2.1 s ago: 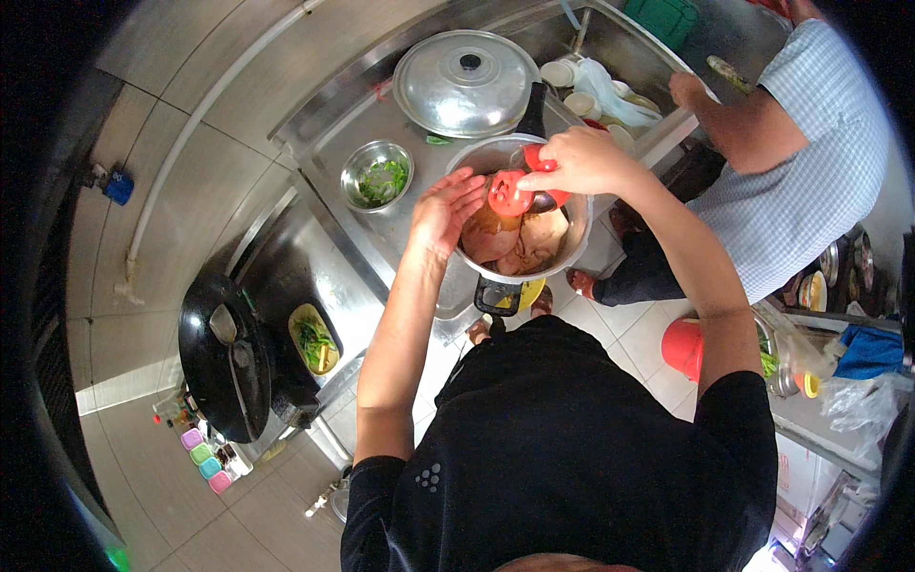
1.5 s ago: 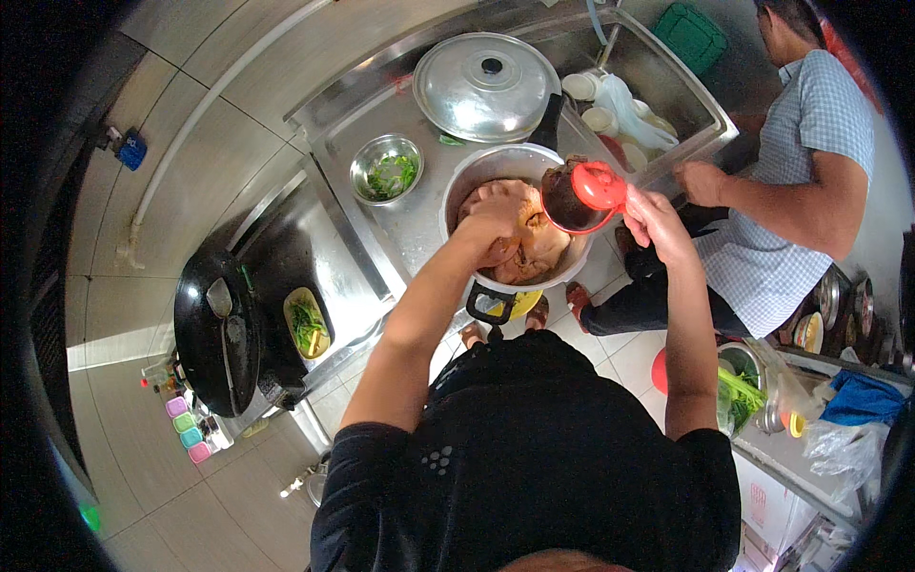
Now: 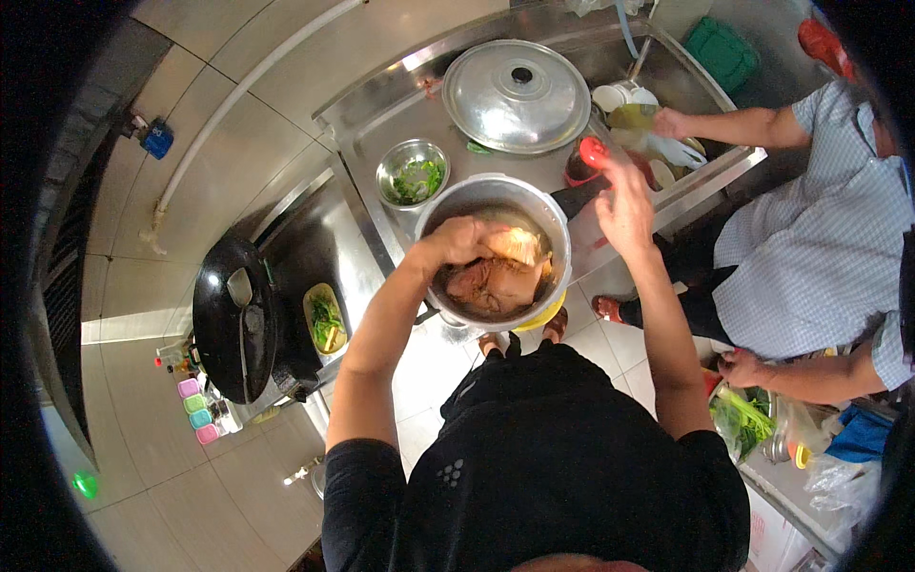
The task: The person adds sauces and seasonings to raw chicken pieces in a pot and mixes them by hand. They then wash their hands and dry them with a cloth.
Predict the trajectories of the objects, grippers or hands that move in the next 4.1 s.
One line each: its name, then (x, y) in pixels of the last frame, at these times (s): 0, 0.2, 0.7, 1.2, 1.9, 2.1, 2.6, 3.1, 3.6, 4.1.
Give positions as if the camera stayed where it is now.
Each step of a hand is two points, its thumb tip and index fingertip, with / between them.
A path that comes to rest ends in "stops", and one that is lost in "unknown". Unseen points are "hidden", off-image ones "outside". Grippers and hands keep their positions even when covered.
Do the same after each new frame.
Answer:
pressure cooker pot with black handles: (493, 253) (482, 256) (472, 260) (467, 262) (472, 262) stops
raw chicken: (496, 272) (490, 271) (470, 278) (471, 290) (479, 276) stops
left hand: (487, 256)/(508, 229) (497, 245)/(496, 237) (464, 231)/(460, 228) (504, 283)/(484, 277) (501, 255)/(507, 246) (480, 235)/(478, 223) (483, 288)/(489, 277) (483, 226)/(475, 224) (482, 262)/(491, 247) (495, 242)/(487, 220)
right hand: (602, 193)/(606, 165) (584, 223)/(566, 198) (567, 291)/(563, 251) (566, 285)/(560, 252) (564, 279)/(566, 252) (567, 284)/(568, 256) stops

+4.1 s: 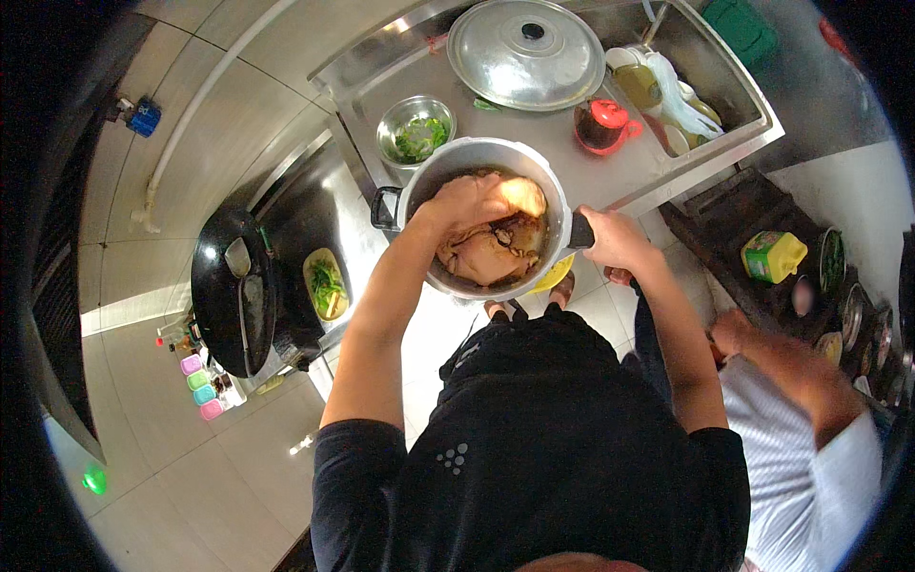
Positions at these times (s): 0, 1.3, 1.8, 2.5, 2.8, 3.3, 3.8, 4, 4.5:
raw chicken: (492, 235) (481, 220) (482, 219) (483, 224) (493, 226) (488, 235) (495, 236) stops
left hand: (506, 205)/(497, 180) (483, 222)/(490, 189) (506, 243)/(526, 227) (466, 220)/(466, 214) (502, 203)/(471, 185) (474, 212)/(467, 184) (508, 199)/(498, 180) (501, 204)/(491, 186) (503, 199)/(490, 186)

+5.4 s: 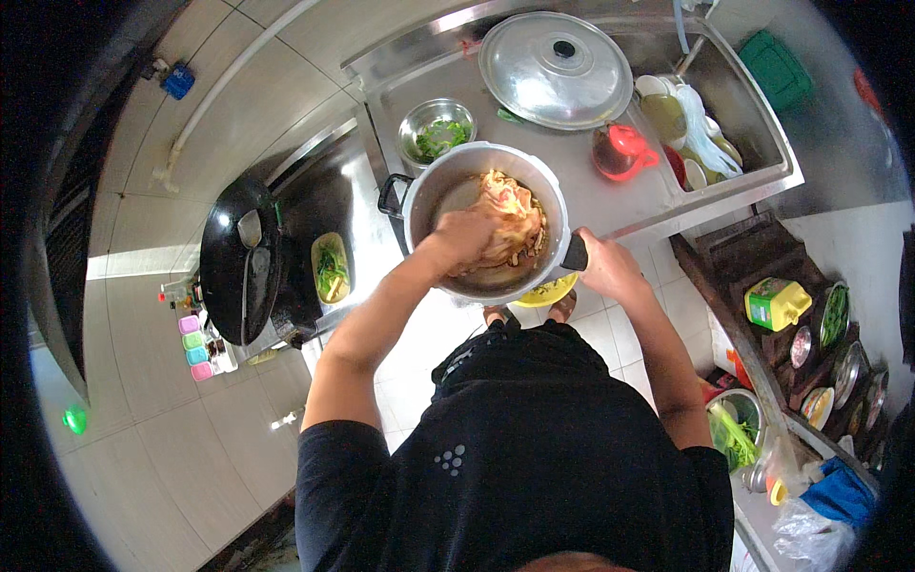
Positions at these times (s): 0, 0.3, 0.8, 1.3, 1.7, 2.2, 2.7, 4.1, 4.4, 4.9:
pressure cooker pot with black handles: (486, 223) (481, 227) (478, 230) (478, 230) (483, 233) (511, 207) (494, 224) hidden hidden hidden
raw chicken: (500, 225) (499, 235) (458, 233) (489, 245) (502, 252) (498, 237) (485, 229) stops
dark sauce bottle with red label: hidden hidden hidden hidden hidden hidden (167, 388) (193, 299) (190, 306) (160, 354)
left hand: (487, 243)/(498, 229) (503, 220)/(494, 182) (500, 276)/(517, 263) (456, 245)/(461, 220) (478, 250)/(497, 230) (515, 223)/(510, 218) (313, 357)/(320, 350) (254, 438)/(254, 433) (249, 434)/(249, 429) (224, 428)/(224, 424)
right hand: (582, 263)/(582, 240) (576, 261)/(574, 239) (585, 265)/(578, 239) (589, 265)/(584, 242) (591, 268)/(585, 241) (597, 243)/(589, 206) (518, 309)/(513, 279) (189, 282)/(191, 272) (181, 287)/(184, 281) (153, 333)/(155, 331)

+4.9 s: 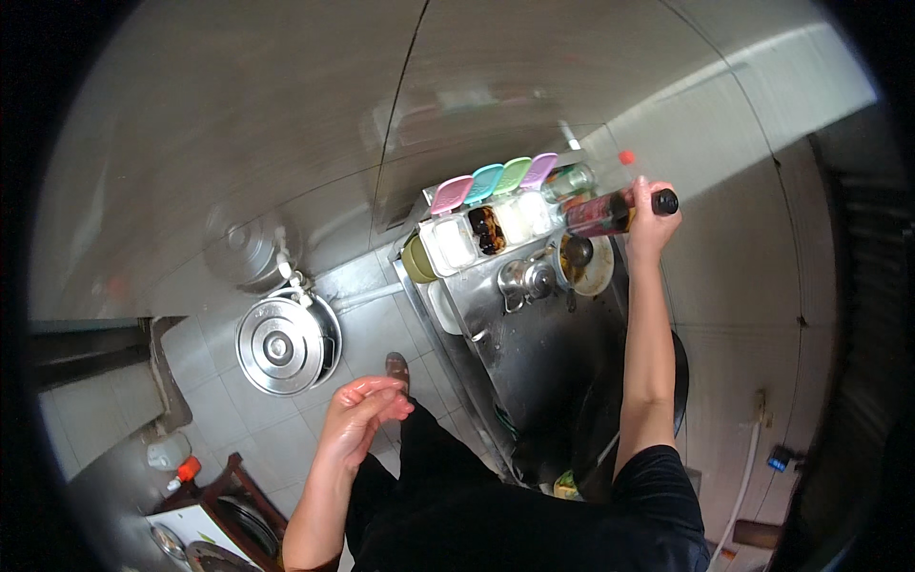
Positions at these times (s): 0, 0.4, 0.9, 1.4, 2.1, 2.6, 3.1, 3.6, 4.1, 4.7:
dark sauce bottle with red label: (615, 212) outside outside outside outside outside outside outside outside outside
left hand: (390, 391)/(397, 385) (503, 557)/(507, 543) outside outside outside outside outside outside outside outside
right hand: (639, 181)/(641, 192) (519, 510)/(533, 510) outside outside outside outside outside outside outside outside

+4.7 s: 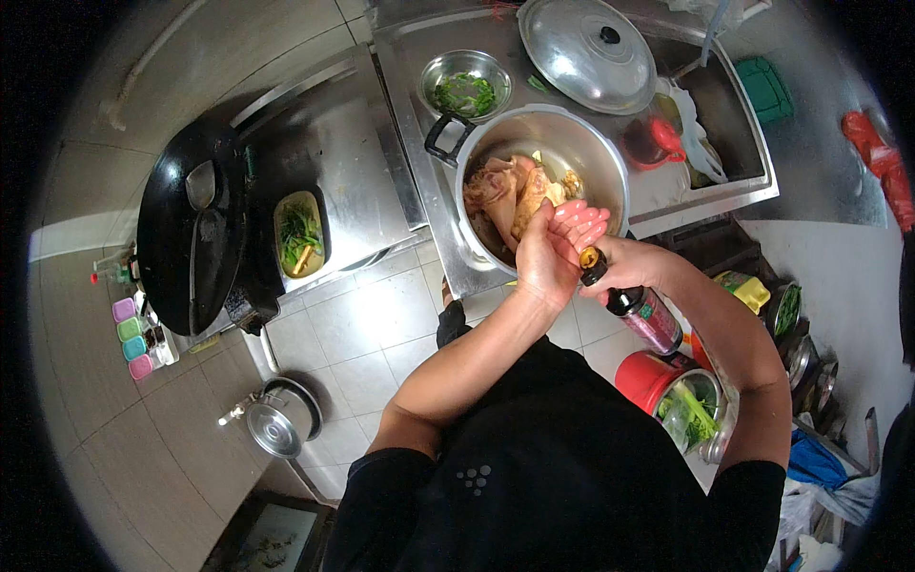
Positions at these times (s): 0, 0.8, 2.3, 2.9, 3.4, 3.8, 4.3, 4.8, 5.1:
dark sauce bottle with red label: (636, 306) (640, 303) (642, 304) (641, 295) (730, 266) (720, 214) (691, 190) stops
left hand: (544, 203)/(578, 206) (547, 204)/(578, 207) (549, 205)/(579, 208) (547, 184)/(578, 191) (571, 173)/(582, 176) (570, 187)/(574, 180) (549, 235)/(562, 215) (552, 243)/(569, 208) (550, 195)/(545, 187)
right hand: (584, 295)/(583, 280) (588, 291)/(591, 285) (589, 293)/(591, 284) (596, 286)/(605, 277) (731, 249)/(746, 250) (732, 194)/(741, 206) (706, 165)/(711, 176) (709, 197)/(740, 183) (625, 258)/(639, 223)

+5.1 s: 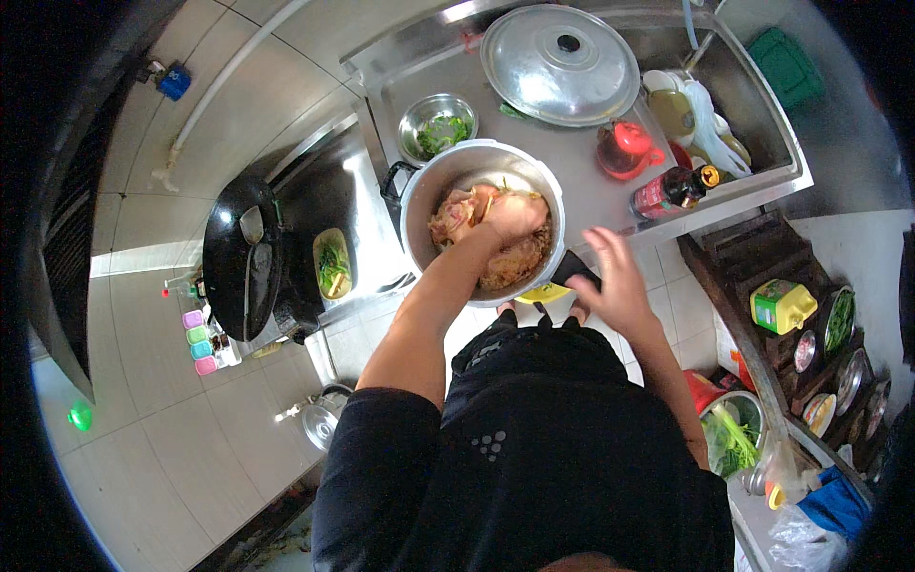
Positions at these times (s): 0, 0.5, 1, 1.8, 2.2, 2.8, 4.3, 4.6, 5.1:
pressure cooker pot with black handles: (482, 222) (470, 225) (475, 225) (470, 233) stops
raw chicken: (489, 232) (481, 235) (481, 240) (487, 247) (491, 248) (495, 246) (489, 240) (499, 244) (475, 250)
left hand: (536, 217)/(533, 210) (528, 240)/(529, 227) (516, 255)/(521, 227) (467, 238)/(467, 216) (487, 222)/(477, 205) (489, 233)/(476, 208) (510, 267)/(522, 235) (508, 211)/(483, 177) (458, 215)/(454, 205)
right hand: (585, 278)/(599, 240) (568, 285)/(578, 232) (577, 281)/(583, 229) (582, 275)/(580, 236) (586, 275)/(578, 239) (580, 281)/(581, 244) (581, 289)/(582, 257) (586, 277)/(584, 258) (583, 279)/(581, 258)

